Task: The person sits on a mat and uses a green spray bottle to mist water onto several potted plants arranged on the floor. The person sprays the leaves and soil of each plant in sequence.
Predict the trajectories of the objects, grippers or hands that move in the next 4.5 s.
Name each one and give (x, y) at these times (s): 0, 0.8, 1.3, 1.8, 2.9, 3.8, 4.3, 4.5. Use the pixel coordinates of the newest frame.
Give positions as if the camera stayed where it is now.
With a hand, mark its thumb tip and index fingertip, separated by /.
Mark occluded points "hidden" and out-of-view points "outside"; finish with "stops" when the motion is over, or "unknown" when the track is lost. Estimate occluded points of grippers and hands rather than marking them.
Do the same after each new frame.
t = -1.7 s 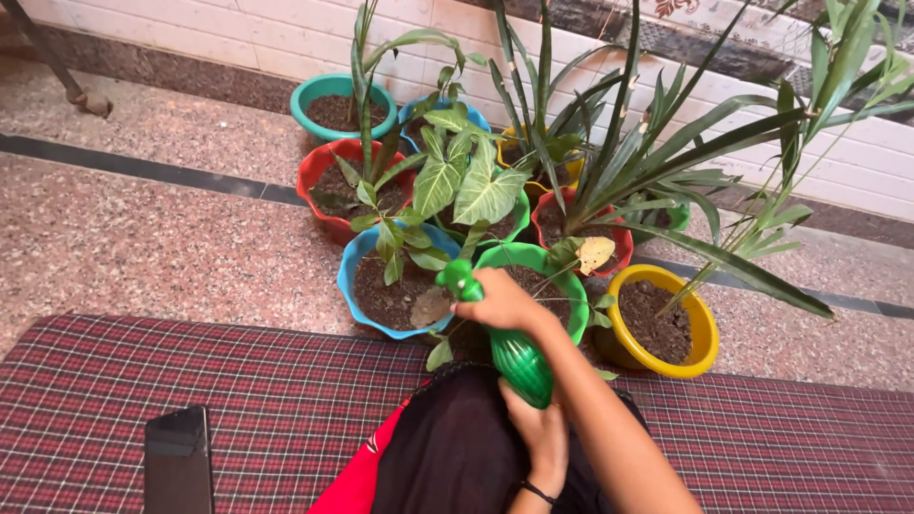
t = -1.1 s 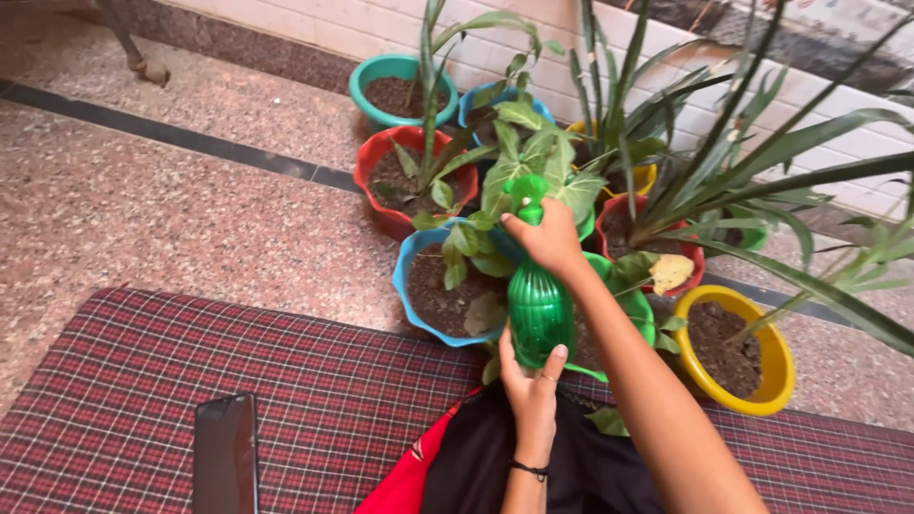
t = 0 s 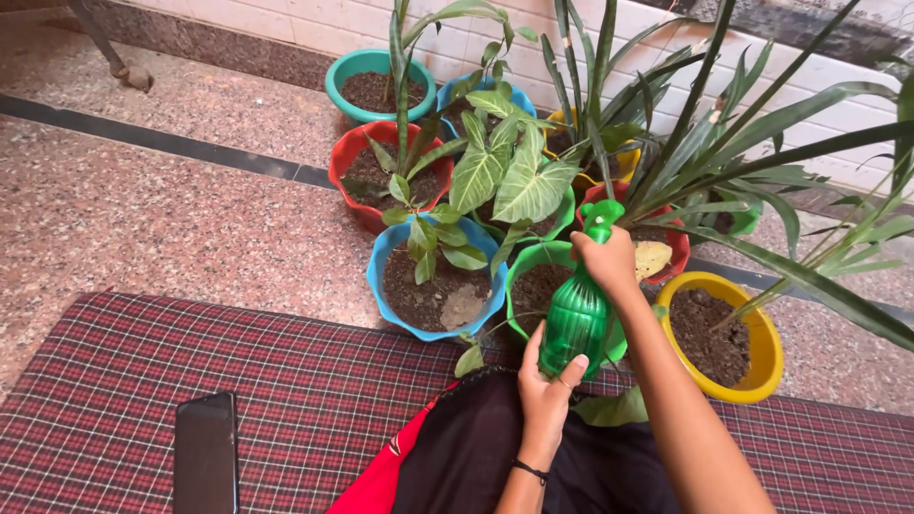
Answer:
green spray bottle: (581, 303) (666, 325) (668, 345) (708, 384) (696, 290) (593, 247) (590, 239) (570, 236)
left hand: (584, 359)/(551, 321) (655, 404)/(612, 341) (668, 418)/(627, 363) (710, 481)/(663, 385) (634, 392)/(635, 359) (544, 342)/(567, 307) (534, 343)/(551, 302) (523, 342)/(541, 300)
right hand: (575, 234)/(578, 244) (681, 255)/(678, 245) (671, 277)/(667, 287) (708, 307)/(705, 302) (689, 217)/(699, 221) (597, 180)/(612, 191) (601, 178)/(616, 173) (573, 172)/(593, 170)

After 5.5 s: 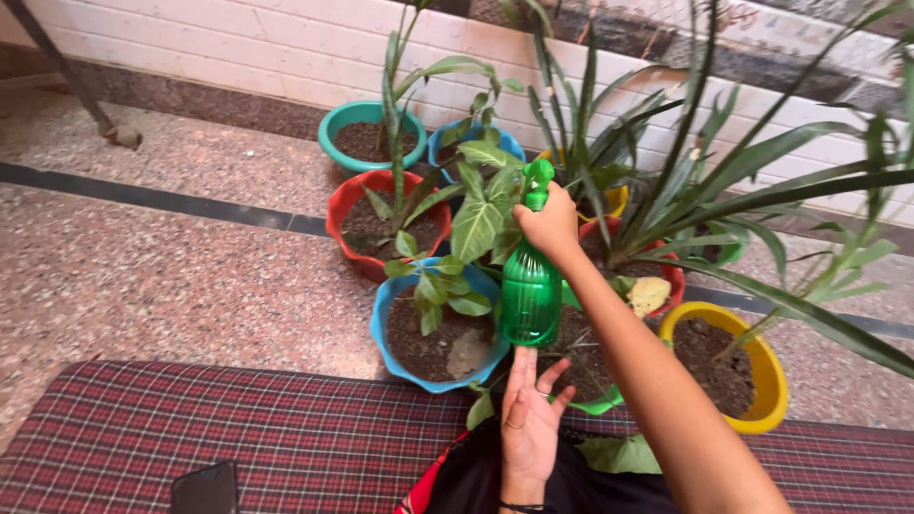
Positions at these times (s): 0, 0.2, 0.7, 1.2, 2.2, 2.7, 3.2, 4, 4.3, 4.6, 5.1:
green spray bottle: (531, 270) (514, 269) (536, 277) (526, 313) (603, 326) (598, 332) (650, 351) (664, 373) (732, 440) (735, 464) (724, 468)
left hand: (521, 392)/(524, 339) (511, 387)/(511, 336) (521, 386)/(534, 352) (528, 384)/(539, 379) (577, 395)/(590, 402) (582, 394)/(595, 402) (617, 410)/(628, 423) (633, 425)/(644, 441) (681, 471)/(651, 447) outside/(712, 503) outside/(703, 507)
right hand: (519, 208)/(527, 195) (496, 204)/(505, 197) (505, 212)/(519, 201) (482, 254)/(492, 230) (583, 256)/(595, 241) (574, 265)/(586, 259) (646, 283)/(656, 274) (658, 302)/(662, 311) (742, 362)/(752, 354) (730, 382)/(741, 383) (726, 393)/(736, 401)

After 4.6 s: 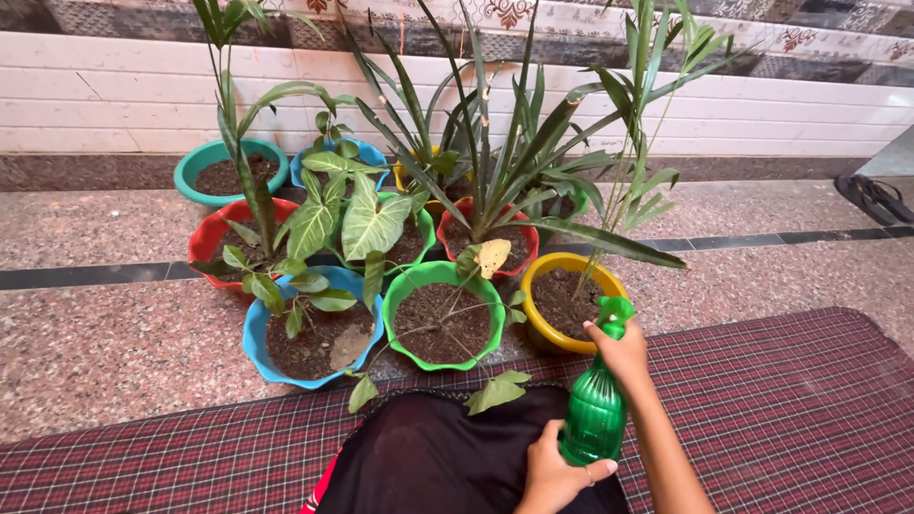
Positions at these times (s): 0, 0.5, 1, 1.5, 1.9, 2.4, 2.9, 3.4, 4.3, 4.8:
green spray bottle: (598, 391) (597, 399) (542, 413) (547, 413) (515, 409) (416, 397) (429, 385) (415, 338) (419, 324) (447, 332)
left hand: (614, 463)/(582, 429) (603, 463)/(580, 436) (597, 446)/(560, 411) (585, 425)/(557, 402) (550, 402)/(520, 386) (458, 399)/(438, 387) (464, 403)/(444, 386) (402, 383)/(431, 356) (406, 378)/(435, 348) (478, 376)/(417, 333)
right hand: (588, 325)/(599, 324) (594, 336)/(606, 341) (493, 364)/(504, 349) (502, 369)/(512, 364) (443, 383)/(449, 356) (353, 383)/(365, 370) (366, 366)/(377, 350) (344, 286)/(359, 271) (372, 262)/(395, 257) (414, 268)/(430, 259)

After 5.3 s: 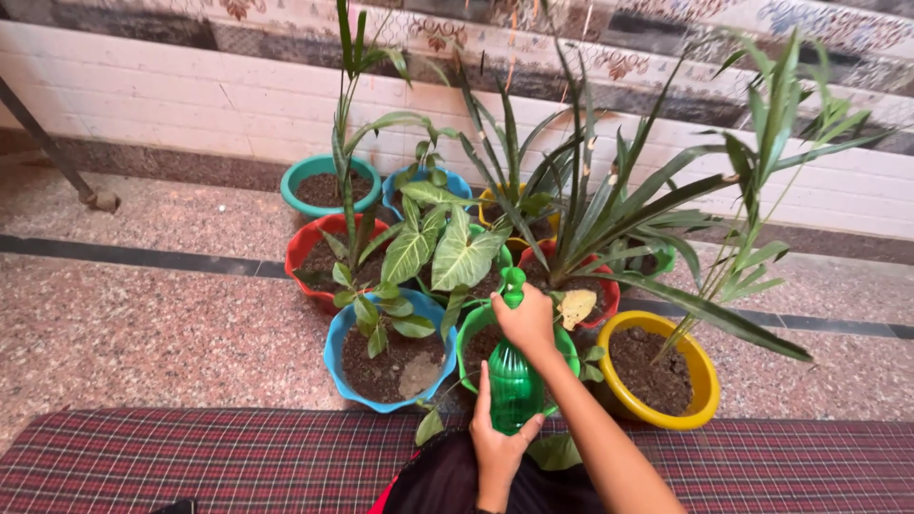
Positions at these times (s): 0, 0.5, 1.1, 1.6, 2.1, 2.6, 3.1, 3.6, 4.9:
green spray bottle: (514, 367) (618, 376) (623, 399) (659, 437) (661, 457) (615, 447) (603, 448) (613, 439) (489, 349)
left hand: (540, 416)/(485, 360) (636, 476)/(578, 405) (636, 477)/(592, 409) outside/(625, 439) outside/(648, 458) outside/(591, 445) (663, 502)/(594, 448) outside/(572, 436) (464, 399)/(507, 375)
right hand: (494, 296)/(506, 290) (603, 295)/(614, 301) (606, 329)/(613, 343) (642, 362)/(659, 366) (652, 381)/(662, 394) (574, 384)/(586, 367) (564, 392)/(575, 392) (572, 372)/(575, 358) (444, 286)/(456, 279)

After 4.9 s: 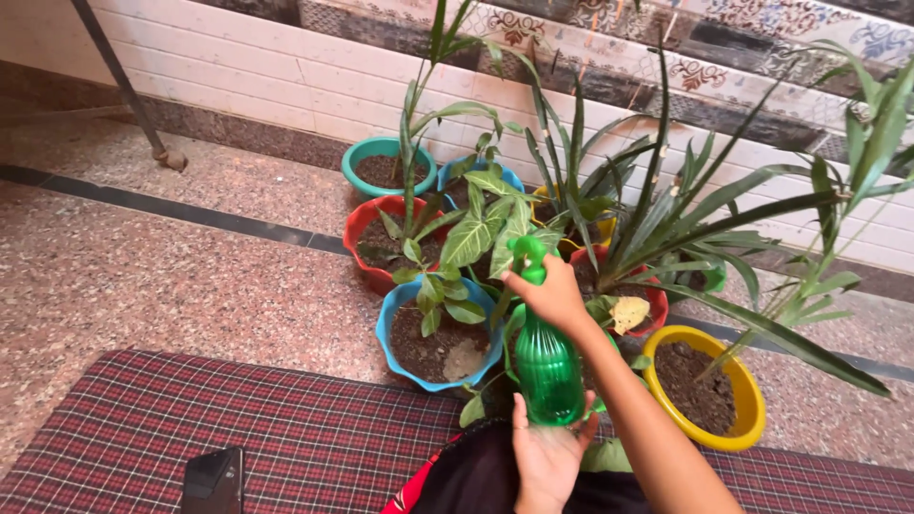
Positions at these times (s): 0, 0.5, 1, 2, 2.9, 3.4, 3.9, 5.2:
green spray bottle: (544, 346) (483, 350) (541, 349) (576, 361) (649, 417) (699, 442) (688, 456) (653, 458)
left hand: (515, 392)/(559, 374) (468, 394)/(500, 372) (504, 384)/(551, 377) (545, 397)/(580, 395) (633, 451)/(667, 468) (679, 484)/(676, 471) (672, 486)/(662, 481) (689, 506)/(651, 470)
right hand: (505, 277)/(516, 272) (442, 291)/(454, 286) (530, 283)/(539, 274) (568, 297)/(577, 299) (640, 351)/(653, 357) (702, 374)/(714, 366) (693, 392)/(694, 402) (618, 393)/(624, 391)

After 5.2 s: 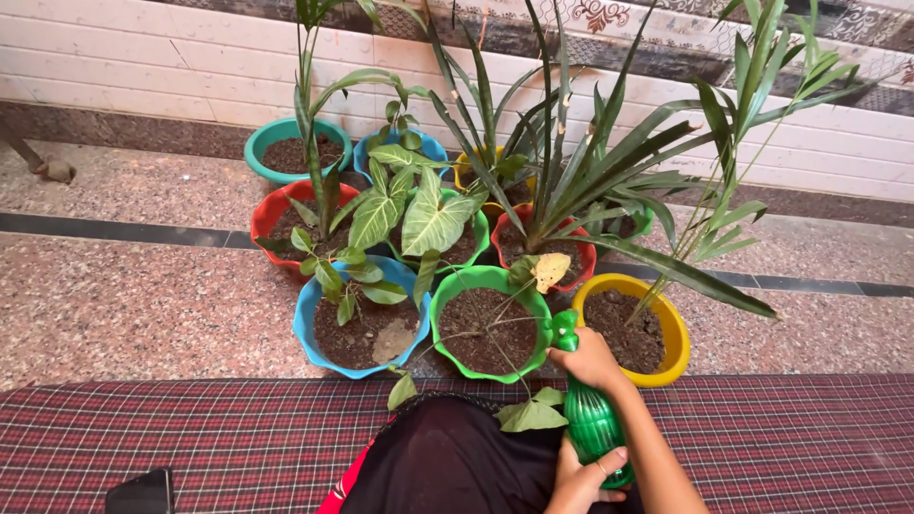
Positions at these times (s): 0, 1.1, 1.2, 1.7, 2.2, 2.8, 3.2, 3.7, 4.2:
green spray bottle: (588, 411) (475, 382) (476, 381) (514, 377) (448, 292) (406, 287) (461, 282) (487, 300) (530, 309)
left hand: (623, 450)/(591, 421) (524, 412)/(471, 389) (522, 412)/(472, 389) (552, 414)/(497, 379) (428, 358)/(456, 327) (400, 352)/(425, 324) (445, 349)/(431, 323) (498, 359)/(455, 324) (531, 376)/(489, 339)
right hand: (551, 354)/(558, 351) (424, 349)/(428, 340) (425, 348)/(432, 342) (459, 326)/(462, 311) (416, 227)/(423, 212) (362, 233)/(383, 228) (441, 220)/(453, 213) (479, 237)/(488, 244) (528, 245)/(535, 244)

